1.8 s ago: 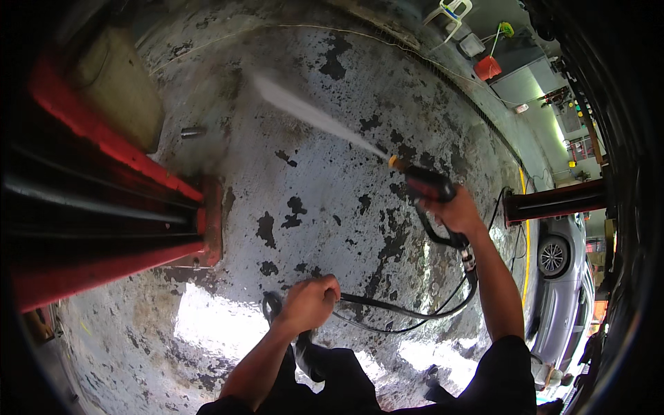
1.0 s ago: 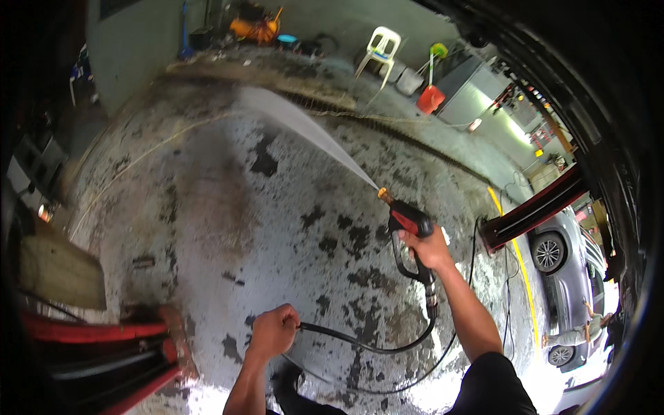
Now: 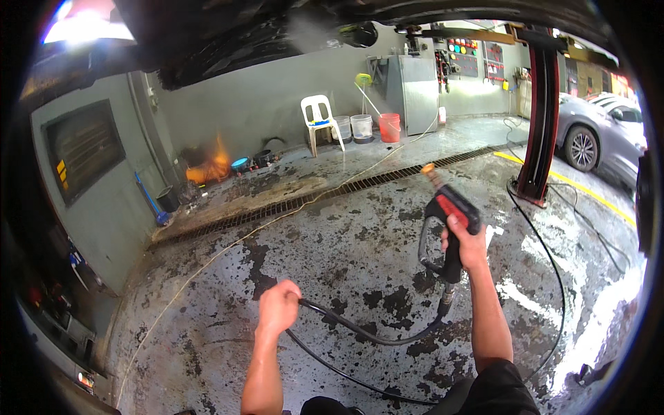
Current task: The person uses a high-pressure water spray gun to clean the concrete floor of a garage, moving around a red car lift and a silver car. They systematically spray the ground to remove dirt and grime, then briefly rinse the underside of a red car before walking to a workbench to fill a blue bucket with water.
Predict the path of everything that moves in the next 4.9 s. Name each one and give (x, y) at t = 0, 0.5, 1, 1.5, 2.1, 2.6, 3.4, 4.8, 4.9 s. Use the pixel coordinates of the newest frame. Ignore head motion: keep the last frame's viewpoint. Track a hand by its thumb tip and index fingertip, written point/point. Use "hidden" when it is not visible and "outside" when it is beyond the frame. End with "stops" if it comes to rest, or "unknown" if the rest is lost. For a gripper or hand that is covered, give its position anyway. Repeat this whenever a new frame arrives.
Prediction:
black and red pressure spray gun: (454, 211) (528, 225) (527, 190) (529, 172) (533, 193) (536, 185) (538, 148) (584, 198) (587, 199)
black pressure hose: (368, 336) (452, 338) (490, 292) (481, 280) (486, 292) (500, 273) (512, 222) (538, 290) (536, 291)
left hand: (290, 294)/(297, 295) (383, 286)/(385, 288) (428, 277)/(431, 279) (415, 274)/(418, 275) (424, 277)/(426, 280) (432, 239)/(438, 241) (464, 198)/(467, 201) (481, 283)/(484, 284) (475, 289)/(479, 290)
right hand: (450, 216)/(447, 218) (528, 228)/(521, 228) (523, 201)/(523, 193) (524, 178)/(525, 178) (530, 201)/(530, 201) (533, 191)/(531, 189) (533, 152)/(534, 156) (578, 208)/(578, 198) (578, 210)/(579, 200)

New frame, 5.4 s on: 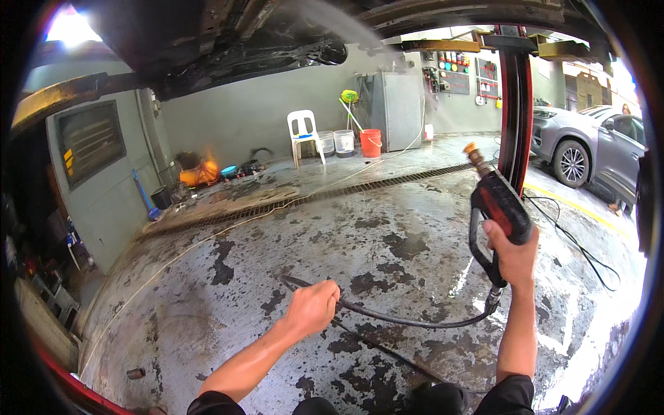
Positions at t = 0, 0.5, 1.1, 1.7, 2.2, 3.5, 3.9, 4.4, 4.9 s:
black and red pressure spray gun: (501, 207) (469, 229) (443, 241) (363, 285) (310, 397) (583, 352) hidden hidden hidden
black pressure hose: (399, 321) (381, 337) (359, 353) (331, 365) (314, 361) outside outside outside hidden
left hand: (329, 295)/(332, 297) (310, 307)/(313, 307) (289, 314)/(291, 315) (270, 319)/(273, 320) (280, 297)/(280, 299) (323, 397)/(330, 390) outside outside outside
right hand: (485, 225)/(493, 211) (454, 251)/(465, 231) (428, 268)/(447, 241) (356, 324)/(376, 267) outside/(352, 378) (566, 384)/(581, 341) unknown

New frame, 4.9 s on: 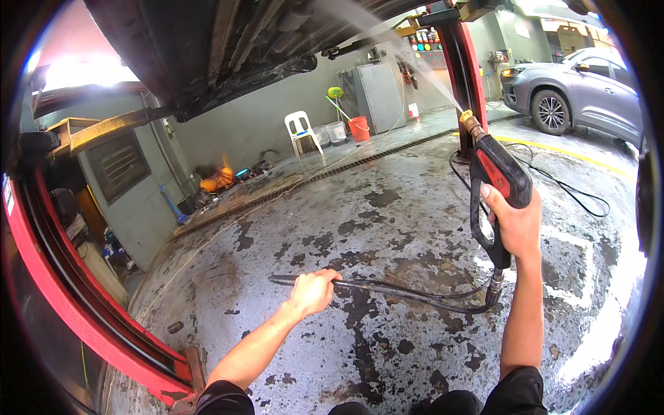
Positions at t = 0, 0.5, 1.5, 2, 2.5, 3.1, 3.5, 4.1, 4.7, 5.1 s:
black and red pressure spray gun: (499, 174) (511, 192) (597, 205) (617, 206) (632, 200) hidden hidden hidden hidden hidden
black pressure hose: (405, 293) (402, 319) (451, 358) (514, 349) (567, 352) (591, 369) hidden hidden hidden hidden
left hand: (329, 282)/(336, 278) (326, 295)/(335, 290) (343, 330)/(356, 321) (410, 344)/(419, 332) (461, 383)/(467, 369) (482, 404)/(487, 391) (489, 400)/(495, 390) outside outside outside/(523, 414)
right hand: (481, 189)/(487, 183) (491, 207)/(501, 201) (587, 211)/(584, 218) (609, 212)/(607, 219) (629, 222)/(623, 214) unknown

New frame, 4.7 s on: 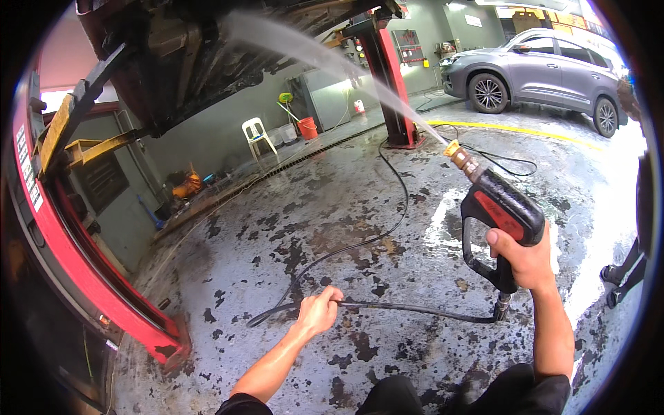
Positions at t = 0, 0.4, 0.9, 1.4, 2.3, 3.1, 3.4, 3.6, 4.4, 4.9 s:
black and red pressure spray gun: (501, 210) (544, 195) (549, 166) (536, 161) (554, 163) (559, 259) (567, 312) (576, 317) hidden hidden
black pressure hose: (405, 307) (448, 298) (476, 266) (467, 264) (491, 257) (463, 302) (421, 357) (454, 365) hidden hidden
left hand: (331, 300)/(337, 295) (364, 299)/(369, 293) (383, 286)/(386, 282) (364, 289)/(367, 285) (406, 273)/(409, 270) (373, 315)/(377, 312) (344, 360)/(347, 358) (349, 370)/(355, 366) outside outside
right hand: (489, 231)/(490, 210) (535, 212)/(532, 199) (543, 179)/(539, 169) (532, 177)/(527, 161) (548, 174)/(548, 180) (556, 284)/(553, 239) (565, 331)/(563, 286) (577, 346)/(571, 309) unknown

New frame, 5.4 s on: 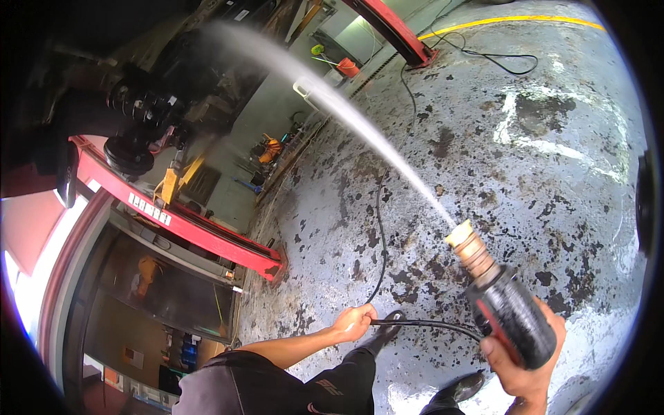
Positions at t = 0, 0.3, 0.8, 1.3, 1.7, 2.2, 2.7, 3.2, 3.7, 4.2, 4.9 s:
black and red pressure spray gun: (510, 314) (490, 338) (548, 146) (532, 54) (522, 50) (581, 157) hidden hidden hidden hidden hidden
black pressure hose: (420, 323) (407, 314) (462, 245) (470, 172) (471, 171) (456, 248) (495, 299) (573, 283) (576, 165) (557, 91) (580, 289)
left hand: (367, 317)/(372, 316) (373, 312)/(380, 311) (379, 265)/(386, 268) (388, 221)/(395, 225) (390, 224)/(397, 229) (397, 278)/(404, 279) (409, 314)/(416, 315) (419, 317)/(429, 317) (416, 250)/(426, 254) (424, 194)/(433, 200) (448, 296)/(453, 297)
right hand: (481, 348)/(505, 302) (472, 363)/(500, 304) (537, 170)/(536, 141) (522, 61)/(526, 61) (512, 61)/(514, 62) (588, 194)/(565, 134) unknown

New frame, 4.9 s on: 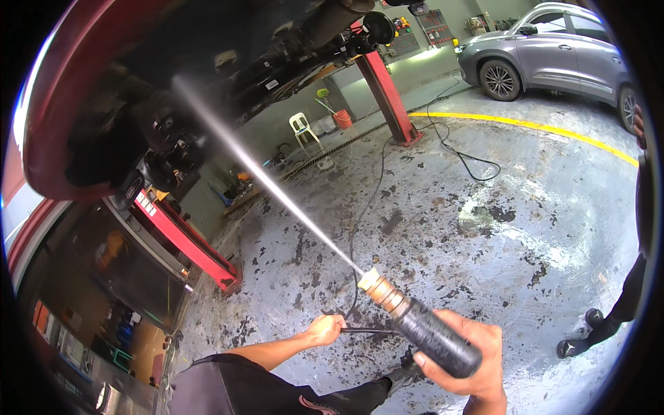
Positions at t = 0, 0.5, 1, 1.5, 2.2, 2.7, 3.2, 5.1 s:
black and red pressure spray gun: (434, 336) outside (582, 350) (621, 247) (535, 71) (529, 50) (536, 53) (566, 113)
black pressure hose: (370, 330) (389, 369) (472, 356) (509, 298) (493, 228) (496, 217) (515, 202) (540, 215)
left hand: (339, 324)/(343, 326) (359, 349)/(361, 349) (399, 339)/(401, 341) (428, 311)/(430, 315) (378, 288)/(383, 292) (370, 289)/(377, 295) (394, 290)/(400, 295) (446, 266)/(446, 273)
right hand: (420, 359)/(436, 317) outside/(481, 403) (560, 386)/(578, 336) (613, 283)/(613, 241) (536, 76)/(527, 79) (527, 53)/(525, 61) (536, 57)/(525, 60) (570, 117)/(561, 118)

